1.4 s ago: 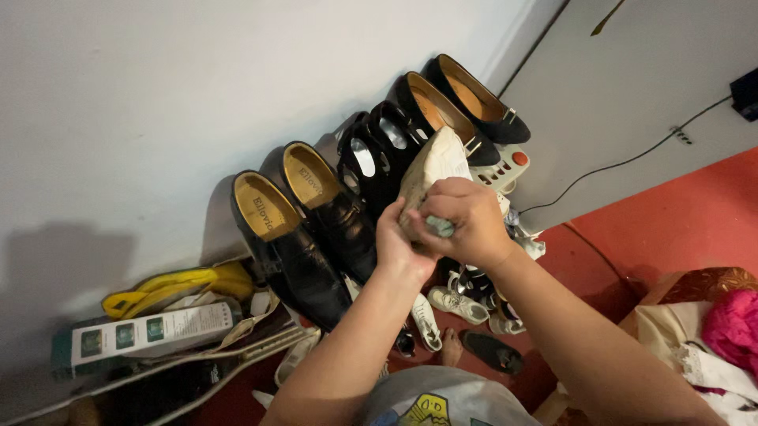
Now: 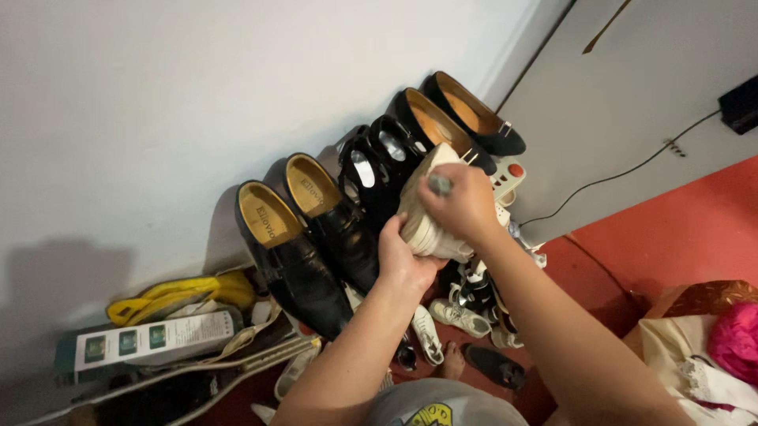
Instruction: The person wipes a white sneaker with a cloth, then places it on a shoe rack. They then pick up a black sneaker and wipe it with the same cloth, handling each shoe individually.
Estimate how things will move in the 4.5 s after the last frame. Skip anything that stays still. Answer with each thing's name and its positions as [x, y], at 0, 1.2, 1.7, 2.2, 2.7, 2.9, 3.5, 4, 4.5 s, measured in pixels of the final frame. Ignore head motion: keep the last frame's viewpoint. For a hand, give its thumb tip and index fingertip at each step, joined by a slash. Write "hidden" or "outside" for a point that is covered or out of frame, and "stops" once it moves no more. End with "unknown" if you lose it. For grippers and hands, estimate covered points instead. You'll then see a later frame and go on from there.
white sneaker: [429, 211] [427, 197] [429, 195] [438, 214] [390, 215] [380, 224] [454, 165] [527, 164] [518, 202]
green cloth: [439, 185] [441, 184] [449, 207] [461, 172] [431, 209] [418, 210] [489, 212] [524, 232] [576, 212]
left hand: [404, 219]/[427, 210] [402, 207]/[427, 199] [401, 212]/[423, 205] [414, 222]/[431, 213] [356, 223]/[338, 205] [378, 232]/[344, 216] [438, 164]/[418, 106] [552, 217]/[540, 104] [525, 239]/[521, 130]
right hand: [421, 183]/[433, 189] [423, 181]/[436, 188] [432, 201]/[446, 211] [449, 166]/[461, 171] [437, 209]/[441, 182] [407, 211]/[412, 172] [460, 202]/[487, 159] [511, 212]/[545, 181] [568, 189]/[534, 179]

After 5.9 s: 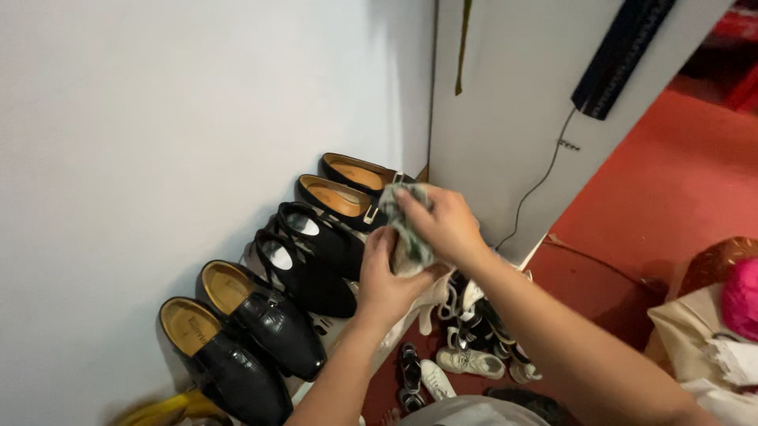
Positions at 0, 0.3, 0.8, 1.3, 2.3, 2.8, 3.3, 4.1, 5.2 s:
white sneaker: [415, 267] [408, 306] [430, 276] [385, 277] [398, 275] [391, 271] [392, 255] [393, 304] [428, 270]
green cloth: [405, 219] [400, 236] [397, 218] [423, 195] [371, 213] [430, 207] [454, 180] [371, 219] [381, 202]
left hand: [444, 268]/[403, 224] [433, 262]/[402, 220] [444, 314]/[415, 238] [363, 275]/[346, 228] [417, 275]/[376, 230] [402, 273]/[361, 211] [401, 258]/[355, 207] [411, 261]/[381, 225] [429, 312]/[394, 228]
right hand: [403, 198]/[406, 213] [383, 221]/[388, 203] [393, 208]/[387, 207] [432, 174]/[427, 165] [380, 207]/[390, 216] [406, 248]/[409, 205] [435, 186]/[432, 159] [365, 248]/[365, 208] [374, 193]/[381, 210]

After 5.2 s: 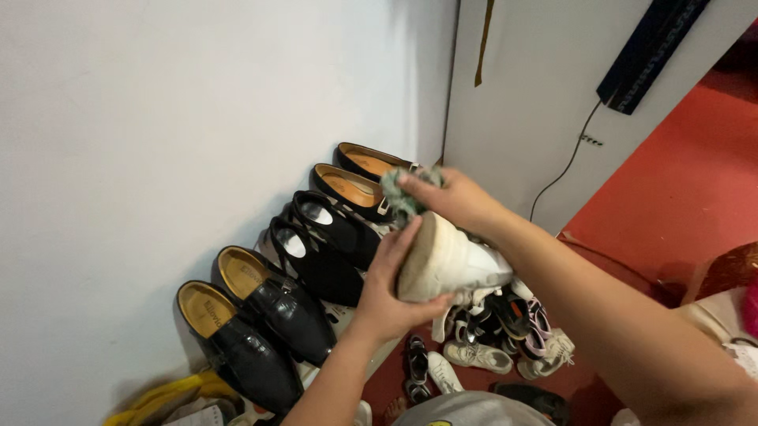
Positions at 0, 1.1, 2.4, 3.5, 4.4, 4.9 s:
white sneaker: [450, 263] [430, 262] [457, 297] [451, 286] [451, 311] [440, 298]
green cloth: [406, 193] [420, 194] [452, 250] [436, 218] [447, 256] [432, 236]
left hand: [448, 304]/[418, 219] [439, 285]/[410, 206] [451, 304]/[444, 248] [445, 299]/[424, 247] [447, 314]/[427, 241] [446, 304]/[435, 259]
right hand: [400, 183]/[405, 201] [409, 181]/[418, 187] [431, 269]/[429, 252] [420, 234]/[419, 230] [422, 268]/[417, 258] [414, 249]/[410, 237]

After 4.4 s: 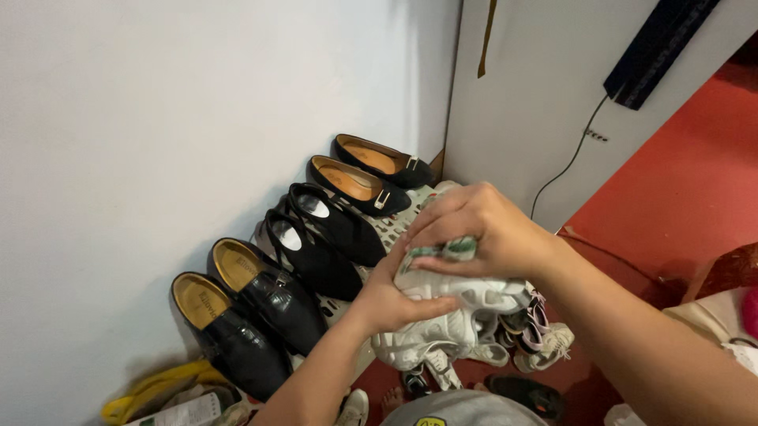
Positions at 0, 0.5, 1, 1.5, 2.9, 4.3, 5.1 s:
white sneaker: [450, 305] [439, 292] [436, 284] [453, 312] [456, 300] [337, 258] [376, 249]
green cloth: [444, 250] [429, 230] [461, 216] [459, 251] [465, 226] [454, 256] [447, 190]
left hand: [446, 308]/[425, 235] [445, 298]/[434, 253] [429, 317]/[436, 252] [443, 319]/[433, 234] [439, 332]/[426, 258] [274, 227]/[333, 195] [255, 248]/[314, 229]
right hand: [419, 263]/[414, 253] [411, 244]/[407, 232] [442, 213]/[421, 212] [429, 267]/[425, 255] [440, 212]/[427, 222] [464, 230]/[453, 231] [454, 185]/[428, 190]

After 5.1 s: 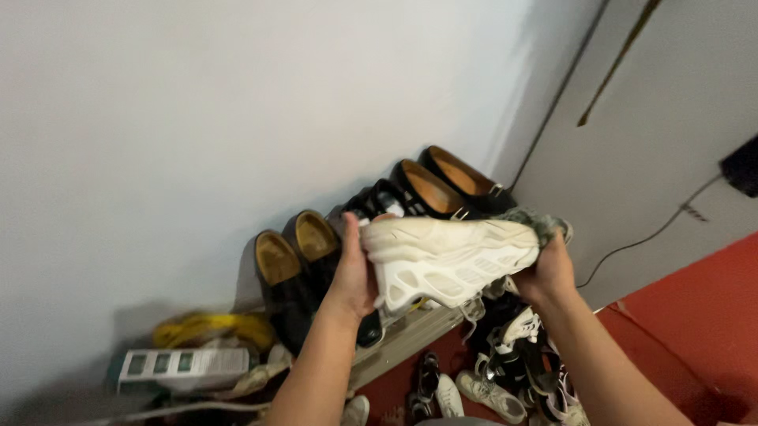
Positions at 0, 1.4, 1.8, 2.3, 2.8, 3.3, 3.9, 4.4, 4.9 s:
white sneaker: [448, 258] [407, 274] [422, 240] [410, 277] [404, 272] [424, 247] [401, 275] [422, 251] [435, 237]
green cloth: [535, 227] [390, 235] [388, 255] [400, 235] [393, 238] [391, 263] [400, 239] [422, 228] [450, 278]
left hand: [344, 215]/[398, 217] [375, 266]/[404, 254] [378, 271]/[408, 258] [380, 277]/[408, 265] [377, 275]/[407, 258] [376, 273]/[404, 261] [380, 270]/[407, 259] [379, 249]/[410, 232] [381, 239]/[417, 235]
right hand: [546, 224]/[514, 220] [389, 229]/[400, 227] [386, 257]/[394, 250] [398, 241]/[407, 247] [397, 235]/[407, 242] [387, 275]/[399, 272] [396, 229]/[410, 236] [418, 231]/[427, 240] [433, 265]/[451, 237]

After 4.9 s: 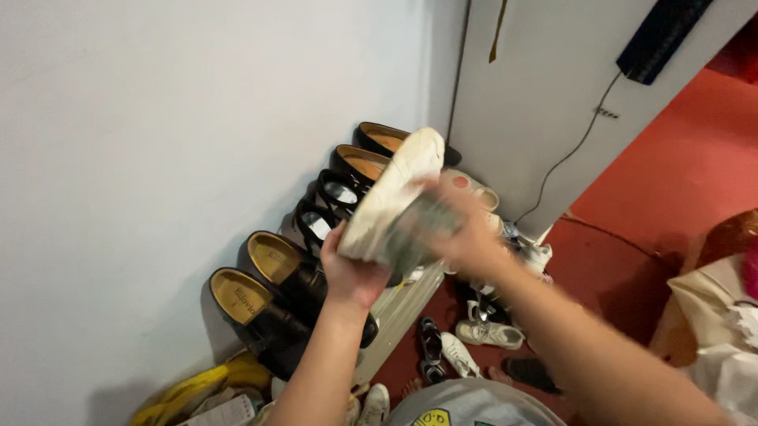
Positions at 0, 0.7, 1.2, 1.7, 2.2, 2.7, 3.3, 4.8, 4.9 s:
white sneaker: [393, 199] [427, 230] [415, 178] [483, 168] [481, 193] [486, 210] [406, 209] [390, 201] [387, 199]
green cloth: [420, 231] [428, 222] [491, 193] [483, 236] [478, 256] [496, 279] [480, 251] [415, 290] [427, 255]
left hand: [342, 222]/[376, 204] [364, 239]/[408, 225] [386, 163]/[407, 160] [460, 181]/[433, 153] [485, 208]/[456, 156] [457, 240]/[453, 178] [392, 252]/[367, 233] [356, 233]/[368, 228] [355, 235]/[351, 227]
right hand: [400, 224]/[406, 191] [408, 221]/[400, 208] [468, 204]/[481, 170] [497, 213]/[514, 192] [472, 249]/[502, 222] [502, 220]/[461, 216] [491, 223]/[468, 211] [418, 299]/[408, 288] [431, 261]/[425, 242]

